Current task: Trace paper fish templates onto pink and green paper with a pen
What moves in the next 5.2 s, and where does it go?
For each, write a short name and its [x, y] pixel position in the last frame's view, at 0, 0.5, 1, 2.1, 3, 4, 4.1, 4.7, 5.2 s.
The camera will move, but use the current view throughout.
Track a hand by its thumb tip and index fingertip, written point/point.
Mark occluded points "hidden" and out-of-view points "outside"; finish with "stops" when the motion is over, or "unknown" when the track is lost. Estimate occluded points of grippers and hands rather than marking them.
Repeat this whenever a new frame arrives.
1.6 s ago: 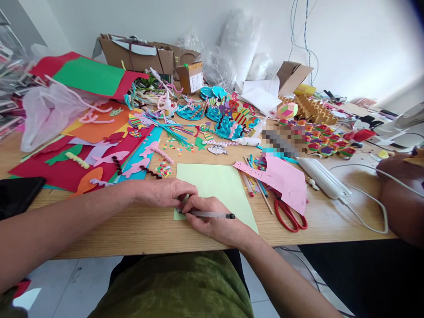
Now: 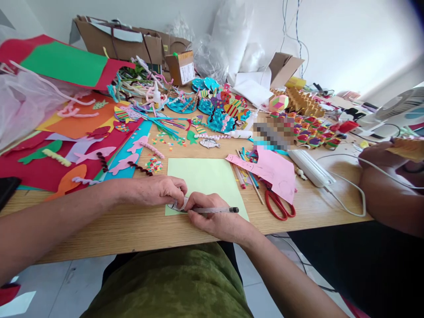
clear pen with black tip: [211, 210] [210, 211] [212, 212] [216, 211] [220, 202] [224, 200] [224, 201] [229, 204] [234, 207]
left hand: [180, 201]/[177, 215] [176, 203]/[176, 214] [177, 205]/[176, 215] [180, 204]/[174, 214] [182, 204]/[181, 214] [178, 204]/[193, 210] [177, 204]/[193, 210] [178, 202]/[196, 209] [179, 202]/[199, 210]
right hand: [193, 213]/[188, 216] [191, 214]/[184, 216] [194, 214]/[188, 216] [198, 215]/[193, 216] [204, 210]/[199, 212] [205, 205]/[203, 207] [205, 205]/[203, 207] [210, 208]/[208, 211] [216, 212]/[213, 214]

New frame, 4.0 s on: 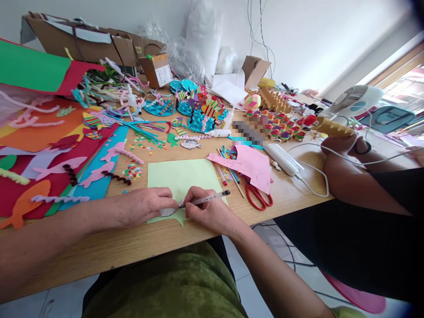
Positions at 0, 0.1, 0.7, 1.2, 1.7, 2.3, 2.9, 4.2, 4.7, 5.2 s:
clear pen with black tip: [205, 200] [206, 200] [210, 203] [215, 205] [217, 204] [217, 205] [209, 201] [212, 197] stops
right hand: [188, 207]/[186, 210] [188, 206]/[186, 209] [192, 209]/[190, 213] [198, 212]/[196, 214] [199, 211]/[198, 214] [198, 210]/[197, 213] [191, 205]/[189, 207] [195, 201]/[194, 203] stops

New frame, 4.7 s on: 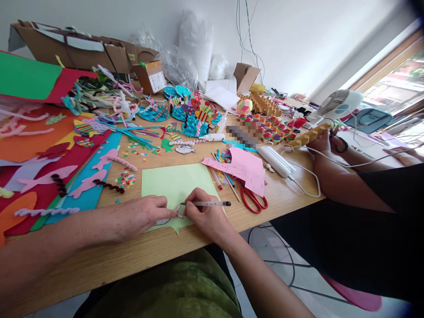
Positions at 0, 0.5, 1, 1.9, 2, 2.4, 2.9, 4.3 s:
clear pen with black tip: [206, 203] [205, 203] [200, 204] [197, 207] [196, 206] [189, 204] [183, 201] [170, 201]
plain white paper fish template: [164, 219] [164, 220] [164, 220] [165, 216] [165, 216] [163, 214] [160, 215] [152, 218]
left hand: [156, 216]/[175, 220] [155, 216]/[174, 221] [152, 219]/[172, 224] [156, 220]/[171, 222] [156, 219]/[171, 220] [154, 222]/[172, 219] [137, 231]/[166, 223] [137, 228]/[160, 219]
right hand: [189, 206]/[189, 208] [189, 206]/[187, 208] [184, 209]/[182, 211] [182, 211]/[179, 214] [182, 211]/[179, 214] [175, 209]/[172, 212] [169, 207]/[166, 210] [155, 212]/[152, 216]

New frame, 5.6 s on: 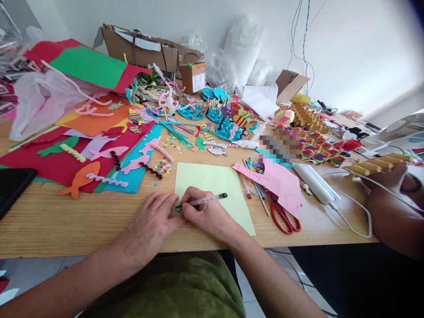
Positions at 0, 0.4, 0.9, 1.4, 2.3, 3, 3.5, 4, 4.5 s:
clear pen with black tip: [203, 201] [204, 200] [202, 200] [203, 200] [220, 221] [223, 217] [225, 217] [238, 220] [235, 218]
plain white paper fish template: [181, 209] [181, 209] [180, 209] [181, 209] [194, 210] [196, 209] [201, 201] [194, 124] [209, 152]
left hand: [171, 216]/[182, 216] [170, 216]/[183, 216] [173, 216]/[182, 217] [170, 215]/[182, 216] [182, 211]/[188, 208] [179, 205]/[186, 200] [188, 197]/[192, 197] [188, 132]/[191, 121] [203, 155]/[207, 153]
right hand: [186, 207]/[183, 210] [185, 207]/[183, 209] [185, 207]/[183, 210] [185, 211]/[184, 212] [208, 213]/[199, 204] [210, 212]/[206, 197] [212, 206]/[210, 198] [227, 202]/[222, 196] [228, 207]/[219, 203]

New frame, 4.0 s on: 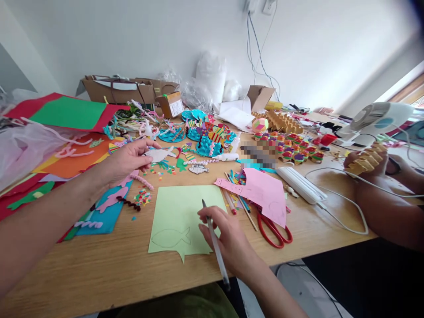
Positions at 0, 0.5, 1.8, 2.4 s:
plain white paper fish template: [158, 155] [184, 175] [198, 170] [197, 168]
left hand: [156, 162]/[161, 150] [181, 178]/[186, 174] [190, 175]/[199, 172] [149, 254]/[174, 226]

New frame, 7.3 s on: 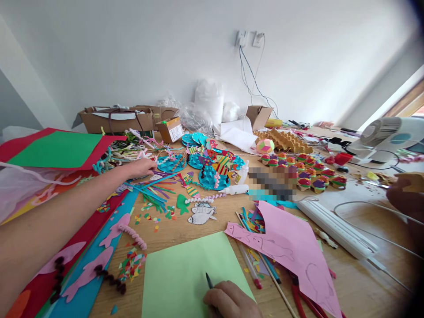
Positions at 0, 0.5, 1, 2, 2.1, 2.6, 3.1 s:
clear pen with black tip: hidden hidden [219, 314] outside outside outside outside
black-outlined paper fish template: hidden hidden [149, 165] outside outside outside outside
left hand: [155, 175]/[156, 172] [155, 176]/[156, 172] [156, 164]/[155, 161] unknown

